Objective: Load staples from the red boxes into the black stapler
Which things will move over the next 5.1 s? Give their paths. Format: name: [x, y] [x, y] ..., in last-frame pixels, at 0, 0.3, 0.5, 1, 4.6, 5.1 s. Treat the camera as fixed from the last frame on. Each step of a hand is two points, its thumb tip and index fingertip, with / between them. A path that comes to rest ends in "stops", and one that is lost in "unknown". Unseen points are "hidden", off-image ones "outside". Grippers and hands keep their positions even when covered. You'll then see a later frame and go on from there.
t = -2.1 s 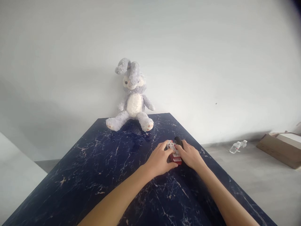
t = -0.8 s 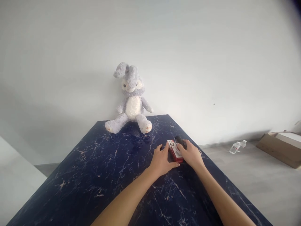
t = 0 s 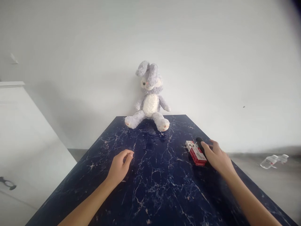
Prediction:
left hand: [132, 154]/[133, 157] [139, 164]/[128, 175] [148, 181]/[140, 189] [149, 185]/[136, 191] [144, 185]/[149, 172] [152, 168]/[150, 173]
right hand: [202, 142]/[207, 140] [201, 141]/[202, 143] [162, 173]/[169, 180] [160, 176]/[166, 182] unknown

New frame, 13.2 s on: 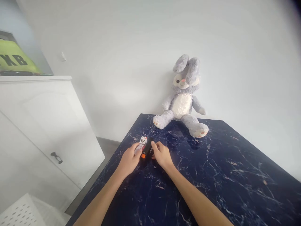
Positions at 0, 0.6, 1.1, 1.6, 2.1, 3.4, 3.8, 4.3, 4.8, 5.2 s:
black stapler with orange button: [147, 149] [149, 148] [147, 149] [149, 148] [148, 149] [153, 152] stops
small red and white staple box: [139, 149] [140, 149] [138, 149] [139, 148] [139, 148] [138, 149] [135, 143] [138, 141] [142, 145] [142, 145]
left hand: [140, 150]/[141, 143] [140, 152]/[145, 146] [141, 151]/[144, 146] [139, 151]/[144, 145] [140, 148]/[142, 144] [139, 155]/[141, 148] [135, 148]/[135, 139] [134, 144]/[135, 137] [140, 147]/[141, 141] [140, 147]/[140, 141]
right hand: [152, 142]/[151, 149] [153, 143]/[151, 140] [153, 144]/[151, 142] [153, 144]/[151, 142] [152, 144]/[150, 142] [166, 145]/[162, 146] [167, 149]/[162, 150] [167, 148]/[162, 149] [165, 146]/[165, 147] [166, 148]/[163, 150]

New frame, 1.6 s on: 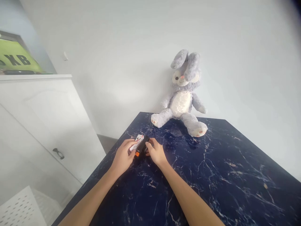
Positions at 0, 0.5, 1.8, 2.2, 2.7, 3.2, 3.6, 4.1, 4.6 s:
black stapler with orange button: [142, 147] [141, 148] [147, 151] stops
small red and white staple box: [134, 147] [134, 147] [132, 148] [130, 141] [132, 139] [137, 143] stops
left hand: [133, 150]/[138, 144] [134, 147]/[135, 143] [133, 153]/[135, 147] [129, 147]/[130, 138] [127, 142]/[129, 136] [133, 146]/[135, 140] stops
right hand: [147, 143]/[146, 141] [147, 143]/[145, 141] [161, 144]/[157, 145] [161, 149]/[157, 149] [162, 148]/[157, 149] [160, 145]/[160, 146] [162, 147]/[158, 149] [165, 139]/[164, 138] [160, 144]/[160, 144]

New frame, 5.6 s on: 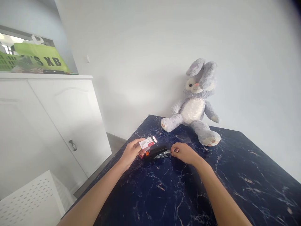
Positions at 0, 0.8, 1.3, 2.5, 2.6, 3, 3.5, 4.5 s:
small red and white staple box: [147, 143] [162, 159] [169, 169] [171, 168] [172, 169] [171, 170] [134, 156] [181, 208]
left hand: [144, 144]/[145, 140] [159, 159]/[162, 154] [166, 167]/[167, 164] [164, 171]/[168, 161] [166, 172]/[169, 162] [168, 174]/[170, 164] [133, 147]/[133, 149] [139, 148]/[141, 140]
right hand: [174, 153]/[172, 153] [180, 161]/[180, 161] [182, 168]/[182, 164] [186, 166]/[180, 163] [185, 166]/[179, 164] [178, 169]/[175, 161] [175, 155]/[179, 145] [168, 161]/[166, 148]

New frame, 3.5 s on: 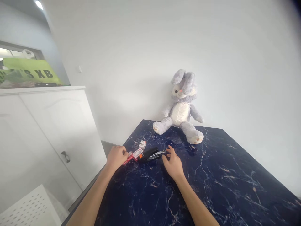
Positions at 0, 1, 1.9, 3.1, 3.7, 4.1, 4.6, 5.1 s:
black stapler with orange button: [150, 154] [149, 156] [150, 154] [190, 181] [191, 181] [191, 180] stops
small red and white staple box: [128, 159] [169, 198] [169, 198] [169, 198] [169, 198] [169, 198] [168, 198] [178, 197]
flat red and white staple box: [137, 154] [135, 150] [155, 216] stops
small white box with picture: [142, 145] [142, 145] [147, 145] [175, 166] stops
left hand: [127, 151]/[128, 153] [133, 151]/[134, 144] [144, 146]/[148, 142] [171, 180]/[177, 174] [172, 179]/[177, 179] [170, 177]/[173, 174] [172, 204]/[168, 188] [181, 192]/[177, 177]
right hand: [165, 155]/[169, 145] [160, 161]/[158, 149] [159, 165]/[159, 147] [193, 188]/[197, 187] [208, 193]/[210, 194] [217, 194]/[219, 195] [211, 176]/[209, 171] [189, 213]/[183, 198]

